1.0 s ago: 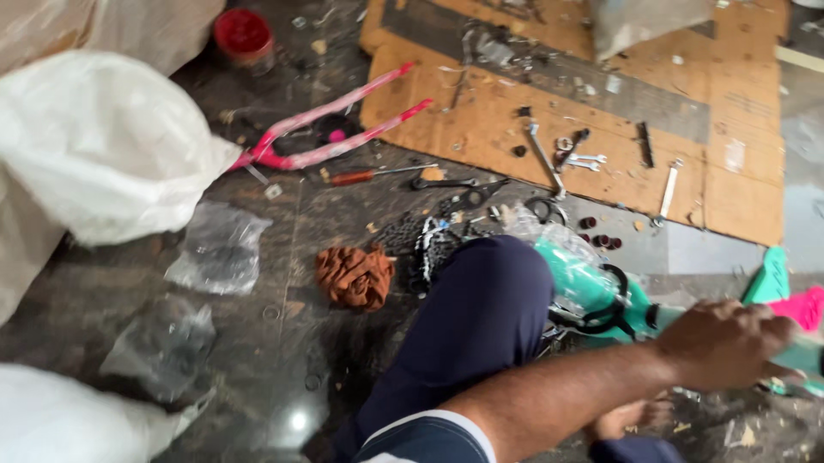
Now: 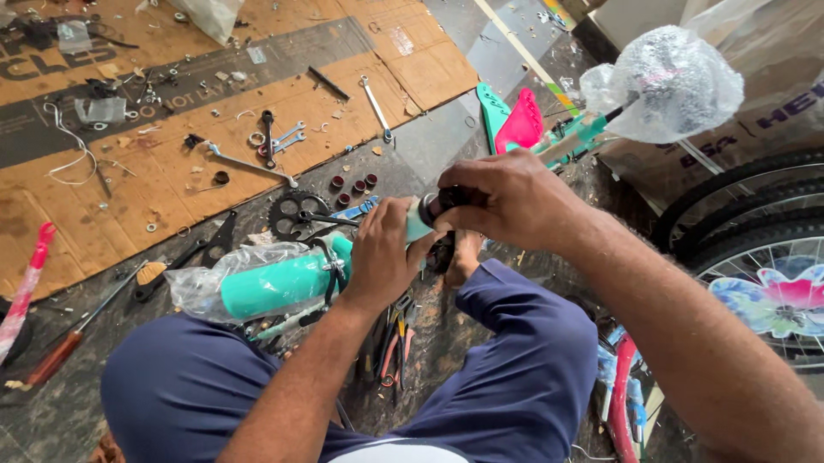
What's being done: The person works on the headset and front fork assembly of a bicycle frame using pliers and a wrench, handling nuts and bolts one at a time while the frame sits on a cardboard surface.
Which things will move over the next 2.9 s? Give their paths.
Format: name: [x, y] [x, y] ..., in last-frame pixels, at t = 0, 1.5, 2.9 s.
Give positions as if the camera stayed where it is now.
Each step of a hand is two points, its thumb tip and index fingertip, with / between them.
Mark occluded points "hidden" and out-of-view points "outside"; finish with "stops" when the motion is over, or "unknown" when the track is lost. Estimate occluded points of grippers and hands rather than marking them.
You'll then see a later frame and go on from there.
right hand: [447, 221]/[443, 189] [445, 212]/[446, 173] [423, 208]/[450, 195]

